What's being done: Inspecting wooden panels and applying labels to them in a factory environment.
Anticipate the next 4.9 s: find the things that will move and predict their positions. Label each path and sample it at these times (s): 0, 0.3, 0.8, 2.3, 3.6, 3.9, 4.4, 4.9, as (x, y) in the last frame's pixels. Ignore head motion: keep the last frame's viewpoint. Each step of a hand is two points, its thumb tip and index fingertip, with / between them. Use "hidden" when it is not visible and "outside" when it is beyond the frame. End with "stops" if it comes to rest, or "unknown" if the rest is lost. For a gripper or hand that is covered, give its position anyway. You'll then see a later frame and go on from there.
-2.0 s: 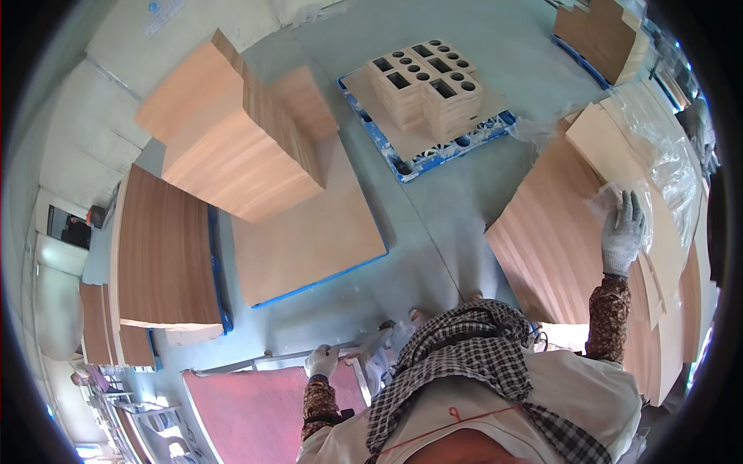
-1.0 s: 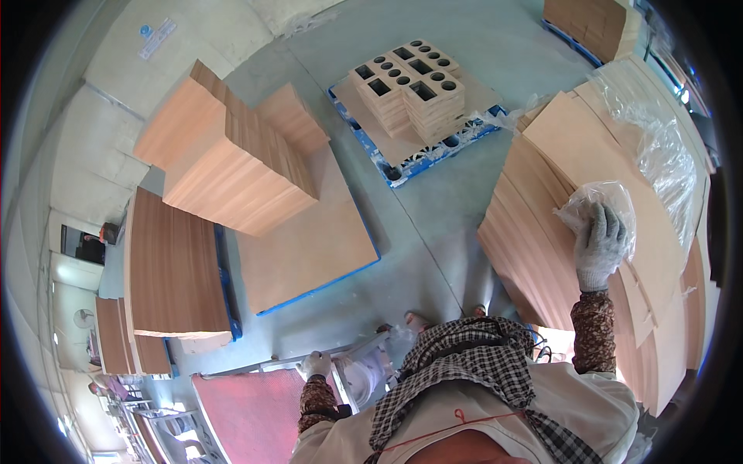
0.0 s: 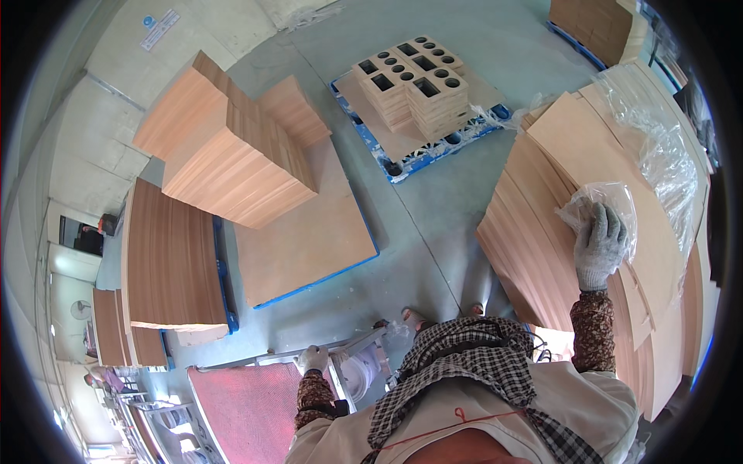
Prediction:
stack of wooden panels: hidden hidden hidden (663, 294) (663, 294) (663, 294) (663, 294) (676, 286)
bucket stool with taped cushion: hidden hidden hidden (549, 347) (549, 347) (549, 347) (553, 378) (590, 383)
left hand: (323, 348)/(318, 351) (323, 348)/(317, 352) (323, 348)/(318, 351) (359, 309)/(351, 309) (452, 240)/(442, 243) (456, 250)/(448, 250) (522, 296)/(521, 288) (642, 251)/(630, 233)
right hand: (591, 223)/(600, 203) (591, 223)/(598, 204) (592, 224)/(599, 205) (636, 253)/(651, 240) (532, 355)/(530, 353) (529, 364)/(529, 362) (589, 367)/(587, 367) (668, 360)/(661, 361)

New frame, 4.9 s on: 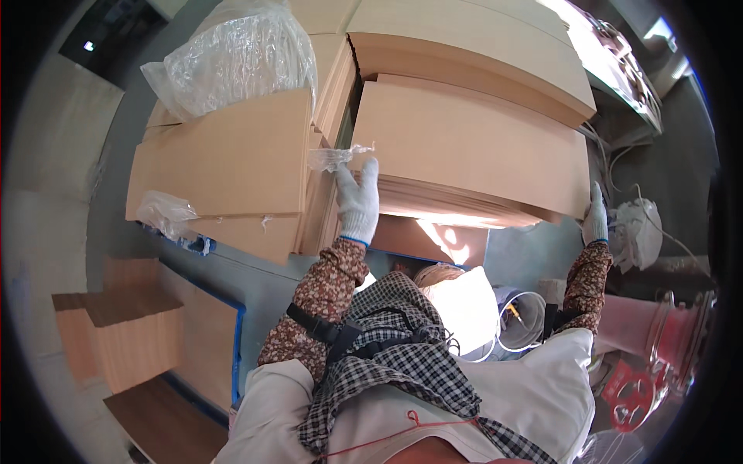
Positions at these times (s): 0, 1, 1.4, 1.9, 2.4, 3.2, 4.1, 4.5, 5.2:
stack of wooden panels: (476, 145) (489, 192) (498, 208) (479, 239) (468, 250) (384, 294) (259, 416) (271, 420) (238, 391)
left hand: (371, 164)/(347, 155) (355, 212)/(369, 210) (385, 205)/(377, 206) (390, 245)/(381, 242) (379, 246)/(378, 228) (315, 321)/(330, 306) outside outside (260, 458)/(275, 452)
right hand: (594, 186)/(584, 189) (601, 204)/(587, 204) (609, 193)/(589, 189) (600, 207)/(581, 206) (596, 206)/(577, 204) (513, 184)/(507, 183) (231, 398)/(245, 386) (243, 410)/(254, 391) (232, 382)/(249, 371)

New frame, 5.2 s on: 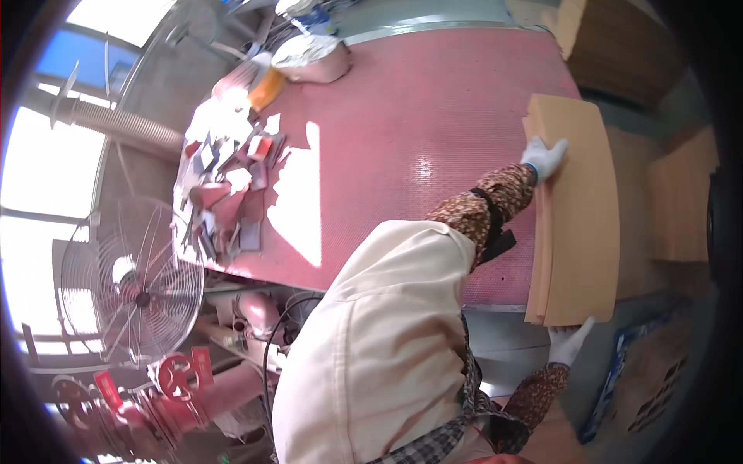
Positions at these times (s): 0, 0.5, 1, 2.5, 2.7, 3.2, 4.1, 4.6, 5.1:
stack of wooden panels: (575, 209) (554, 183) (526, 162) stops
stack of wooden panels: outside outside outside outside outside outside outside (410, 437) (419, 274)
left hand: (538, 130)/(513, 131) (522, 229)/(509, 223) (509, 428)/(509, 419) outside outside outside outside (446, 427)/(444, 401) (376, 181)/(363, 182)
right hand: (586, 306)/(566, 297) (488, 388)/(482, 388) (406, 426)/(398, 423) outside outside outside outside outside (446, 375)/(441, 359)

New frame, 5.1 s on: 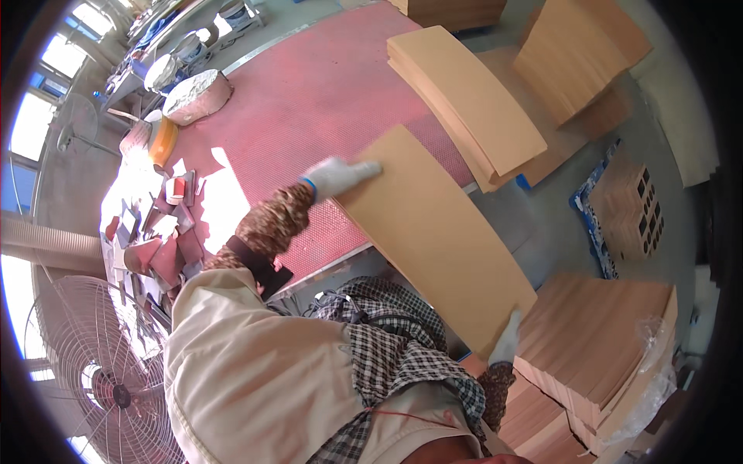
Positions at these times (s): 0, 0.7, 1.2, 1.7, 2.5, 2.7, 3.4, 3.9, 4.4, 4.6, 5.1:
stack of wooden panels: (439, 238) (345, 162) (357, 168) (371, 177) (406, 186) (399, 181) (404, 186) (412, 220) (418, 217) (406, 250) (380, 272)
bucket stool with taped cushion: hidden hidden (426, 369) (435, 374) hidden hidden hidden hidden hidden hidden (364, 363)
left hand: (373, 159)/(348, 174) (307, 119)/(278, 103) (340, 147)/(312, 156) (361, 145)/(330, 154) (386, 180)/(349, 181) (386, 184)/(348, 185) (411, 226)/(372, 218) (415, 242)/(378, 226) (357, 308)/(367, 299) (338, 298)/(345, 293) (334, 268)/(334, 263)
right hand: (518, 308)/(499, 302) (395, 258)/(395, 266) (456, 361)/(462, 365) (465, 355)/(465, 365) (451, 301)/(454, 307) (477, 281)/(478, 287) (494, 227)/(493, 235) (482, 240)/(474, 238) (477, 244)/(483, 222) (435, 264)/(429, 240) (401, 293)/(397, 275)

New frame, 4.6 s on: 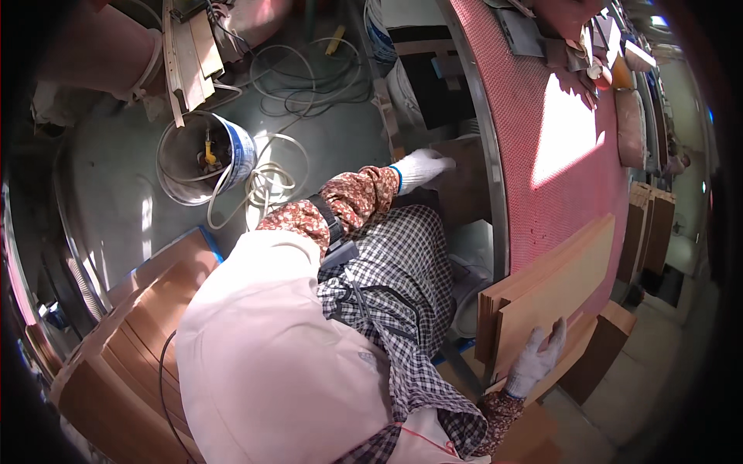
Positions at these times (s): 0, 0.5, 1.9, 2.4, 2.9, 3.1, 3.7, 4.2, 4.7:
stack of wooden panels: (548, 290) (548, 272) (549, 267) (551, 265) stops
left hand: (454, 163)/(449, 172) (439, 149)/(432, 146) (409, 51)/(414, 48) (407, 55)/(412, 56) (437, 166)/(438, 164) (447, 190)/(450, 185) (468, 187)/(463, 184) (472, 184)/(465, 183) (478, 166)/(476, 165)
right hand: (539, 328)/(561, 319) (516, 289)/(525, 278) (513, 297)/(517, 287) (517, 295)/(519, 287) (517, 295)/(519, 287) (518, 288)/(521, 282) (513, 289)/(516, 281) (515, 290)/(517, 282) (516, 295)/(518, 287)

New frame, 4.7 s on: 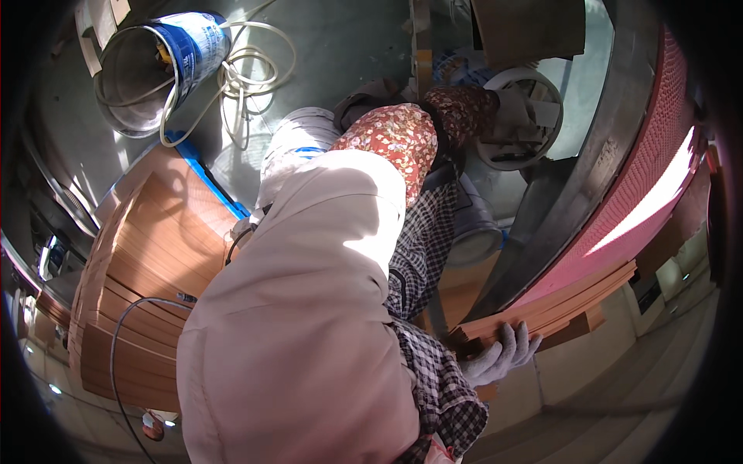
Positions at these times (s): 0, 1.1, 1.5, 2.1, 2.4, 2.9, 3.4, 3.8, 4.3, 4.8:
small sanding block: hidden (490, 195) (496, 268) (520, 317) (518, 326) (512, 313) (507, 299) (504, 302) (494, 302) (488, 296)
left hand: (532, 137)/(529, 129) (498, 185)/(491, 185) (507, 268)/(500, 253) (528, 317)/(523, 300) (518, 342)/(521, 310) (521, 337)/(529, 295) (513, 310)/(524, 284) (524, 314)/(521, 299) (518, 313)/(507, 300) (516, 308)/(504, 290)
right hand: (498, 347)/(507, 327) (508, 340)/(513, 325) (513, 329)/(524, 319) (497, 328)/(524, 325) (510, 327)/(523, 315) (514, 315)/(514, 292) (502, 308)/(509, 285) (490, 307)/(499, 286) (483, 304)/(480, 292) (481, 301)/(478, 291)

